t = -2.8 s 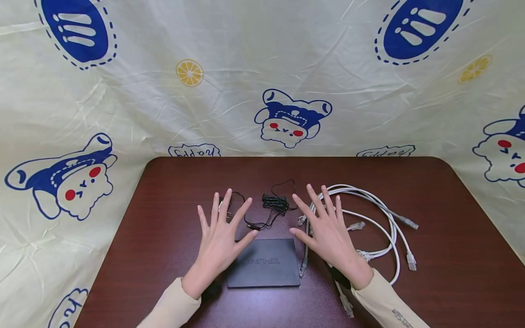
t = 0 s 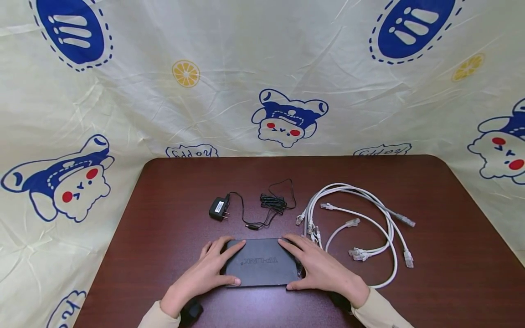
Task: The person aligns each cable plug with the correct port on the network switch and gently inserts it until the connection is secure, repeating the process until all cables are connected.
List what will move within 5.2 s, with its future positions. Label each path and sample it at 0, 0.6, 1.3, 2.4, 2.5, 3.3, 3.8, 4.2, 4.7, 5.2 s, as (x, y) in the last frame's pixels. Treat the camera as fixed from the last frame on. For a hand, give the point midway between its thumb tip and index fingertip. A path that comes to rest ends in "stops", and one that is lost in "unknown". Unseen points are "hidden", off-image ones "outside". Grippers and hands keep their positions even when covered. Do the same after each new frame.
dark gray network switch: (262, 262) (263, 261) (265, 247) (267, 231) (266, 231) (270, 238) (270, 245) (269, 243) (266, 233) (262, 225)
left hand: (253, 258) (252, 254) (257, 239) (257, 229) (255, 227) (252, 225) (253, 222) (253, 216) (261, 220) (264, 218)
right hand: (291, 261) (293, 259) (299, 249) (300, 240) (300, 241) (309, 238) (311, 248) (308, 251) (301, 251) (291, 249)

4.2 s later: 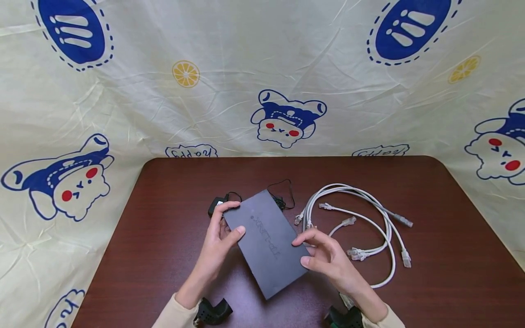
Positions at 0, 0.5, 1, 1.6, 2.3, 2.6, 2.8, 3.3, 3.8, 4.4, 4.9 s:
dark gray network switch: (267, 241) (264, 231) (261, 224) (255, 226) (243, 227) (238, 227) (235, 228) (227, 227) (225, 228) stops
left hand: (252, 215) (259, 219) (263, 218) (263, 219) (252, 223) (247, 224) (243, 224) (235, 224) stops
right hand: (306, 250) (299, 250) (289, 248) (283, 249) (285, 238) (289, 231) (289, 228) (286, 221) (282, 219) (276, 223) (272, 222)

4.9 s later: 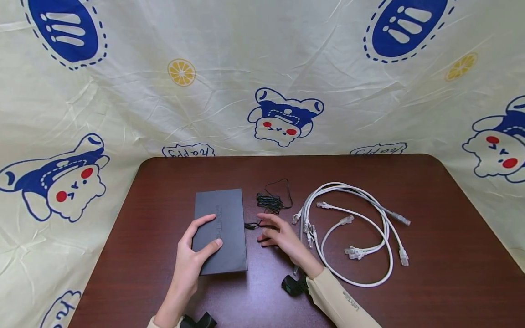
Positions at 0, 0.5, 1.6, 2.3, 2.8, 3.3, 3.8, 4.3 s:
dark gray network switch: (220, 231) (220, 232) (227, 237) (234, 241) (236, 243) (236, 243) (240, 245) (243, 246)
black power adapter cord: (260, 220) (261, 223) (271, 217) (272, 213) (270, 208) stops
left hand: (229, 227) (229, 228) (236, 233) (242, 236) (244, 238) (245, 238) (249, 239) (252, 242)
right hand: (270, 222) (271, 221) (286, 227) (285, 219) (283, 210) stops

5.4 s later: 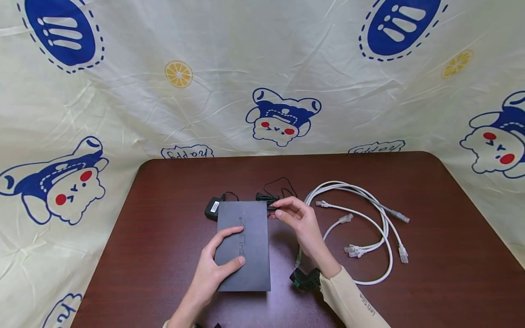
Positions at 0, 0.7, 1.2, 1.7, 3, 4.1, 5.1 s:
white ethernet cable: (346, 187) (346, 187) (346, 187) (346, 187) (346, 186) (349, 179) (374, 151)
right hand: (284, 208) (310, 206) (322, 212) (320, 217) (314, 218) (321, 206) (332, 181)

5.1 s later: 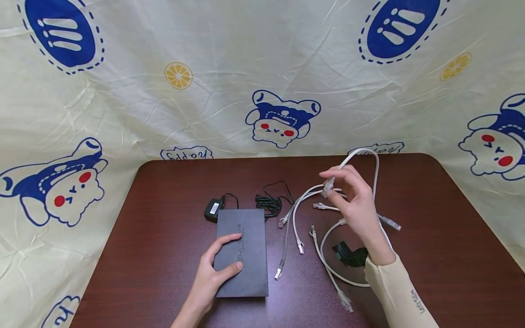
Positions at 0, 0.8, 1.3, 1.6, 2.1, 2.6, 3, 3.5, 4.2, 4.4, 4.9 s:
white ethernet cable: (374, 153) (385, 134) (403, 76) (343, 134) (323, 160) (287, 178) (281, 189) (291, 219) (345, 256) (345, 256) (350, 270)
right hand: (332, 182) (339, 171) (340, 164) (321, 181) (312, 196) (308, 199) (299, 206) (297, 212) (300, 203) (296, 205) (290, 211)

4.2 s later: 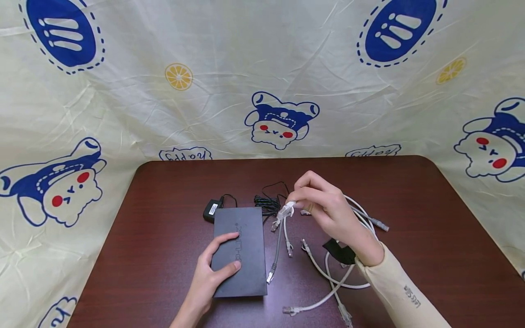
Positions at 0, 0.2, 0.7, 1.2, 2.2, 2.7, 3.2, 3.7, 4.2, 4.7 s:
white ethernet cable: (345, 255) (345, 255) (349, 270) (345, 270) (349, 270) stops
right hand: (300, 203) (296, 205) (289, 211) (287, 220) (289, 215) (289, 216) stops

